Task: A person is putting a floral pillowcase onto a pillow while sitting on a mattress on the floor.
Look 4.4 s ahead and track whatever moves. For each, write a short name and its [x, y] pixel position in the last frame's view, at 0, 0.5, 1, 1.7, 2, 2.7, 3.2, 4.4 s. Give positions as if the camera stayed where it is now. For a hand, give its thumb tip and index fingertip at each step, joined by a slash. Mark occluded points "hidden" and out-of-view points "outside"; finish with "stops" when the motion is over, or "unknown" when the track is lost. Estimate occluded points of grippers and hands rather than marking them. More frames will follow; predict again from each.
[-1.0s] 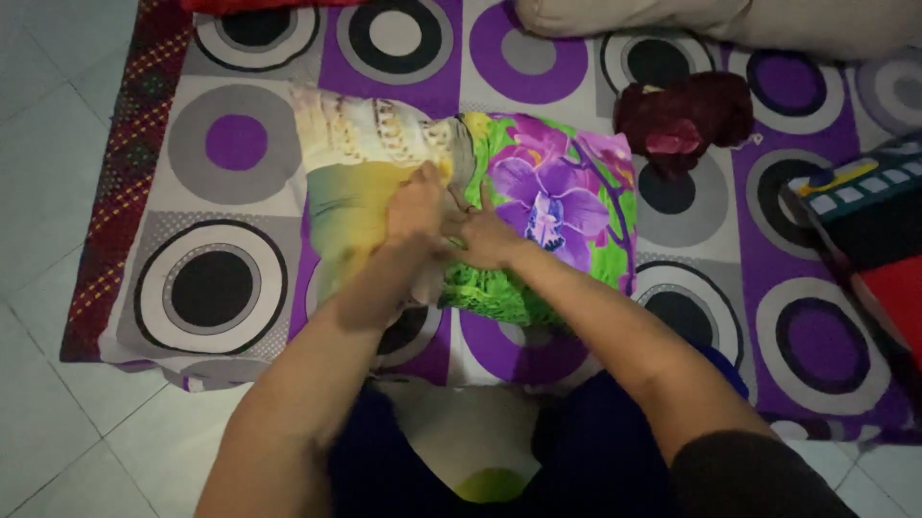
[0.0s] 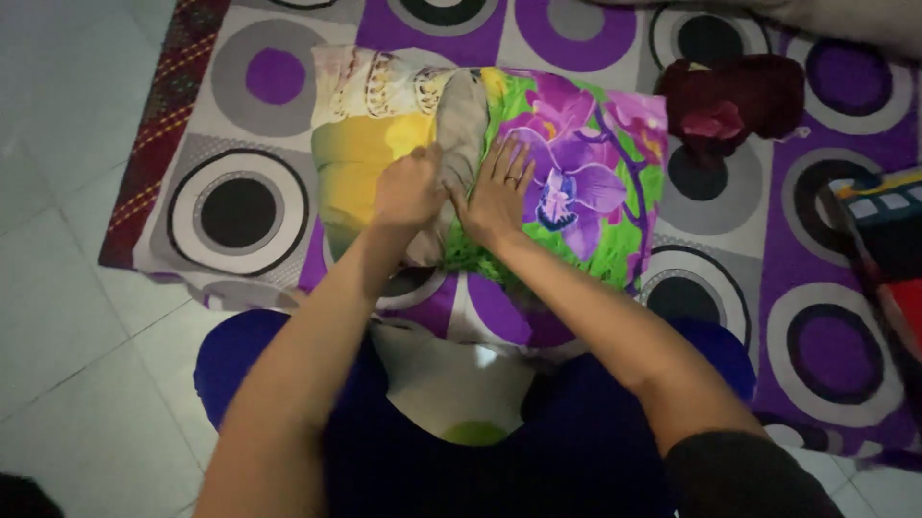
left hand: [445, 191]/[432, 167] [397, 228]/[374, 218] [400, 211]/[404, 213] [490, 215]/[469, 205] [471, 246]/[464, 241] [475, 240]/[480, 236] [460, 262]/[467, 247] [502, 217]/[473, 184]
right hand: [447, 186]/[499, 137] [419, 248]/[451, 187] [464, 242]/[464, 164] [513, 161]/[520, 132] [504, 127]/[514, 141] [477, 94]/[454, 87] [468, 108]/[458, 106] [524, 85]/[527, 93]

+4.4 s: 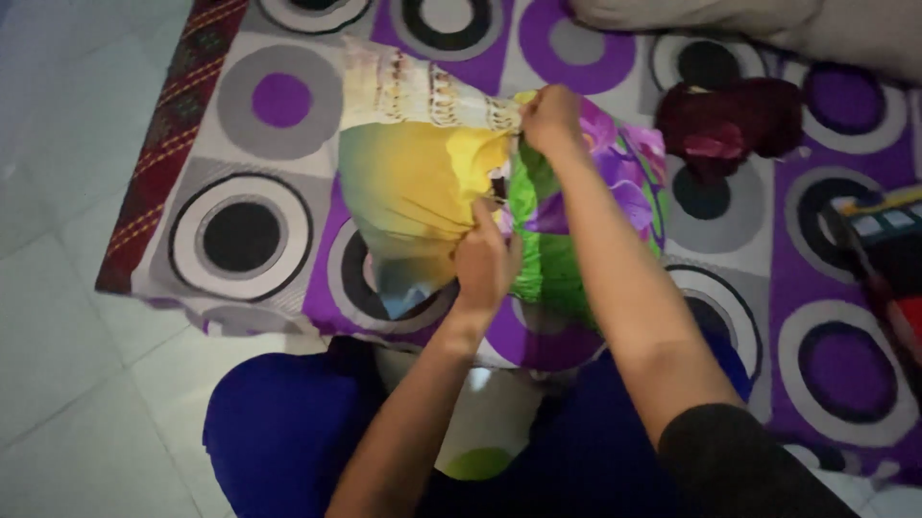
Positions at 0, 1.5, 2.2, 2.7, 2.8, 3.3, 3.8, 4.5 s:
pillow in green floral pillowcase: [501, 187] [410, 150] [423, 142] [432, 143] [445, 133] [610, 126] [573, 161] [551, 232]
left hand: [512, 237]/[483, 205] [405, 264]/[395, 267] [485, 218]/[448, 175] [462, 232]/[413, 238] [514, 238]/[455, 227] [601, 247]/[534, 189] [491, 238]/[473, 238] [417, 198]/[413, 189]
right hand: [528, 108]/[531, 116] [551, 175]/[541, 164] [511, 175]/[553, 152] [541, 169]/[543, 201] [556, 160]/[541, 178] [643, 187]/[617, 207] [642, 208]/[623, 242] [445, 321]/[450, 319]

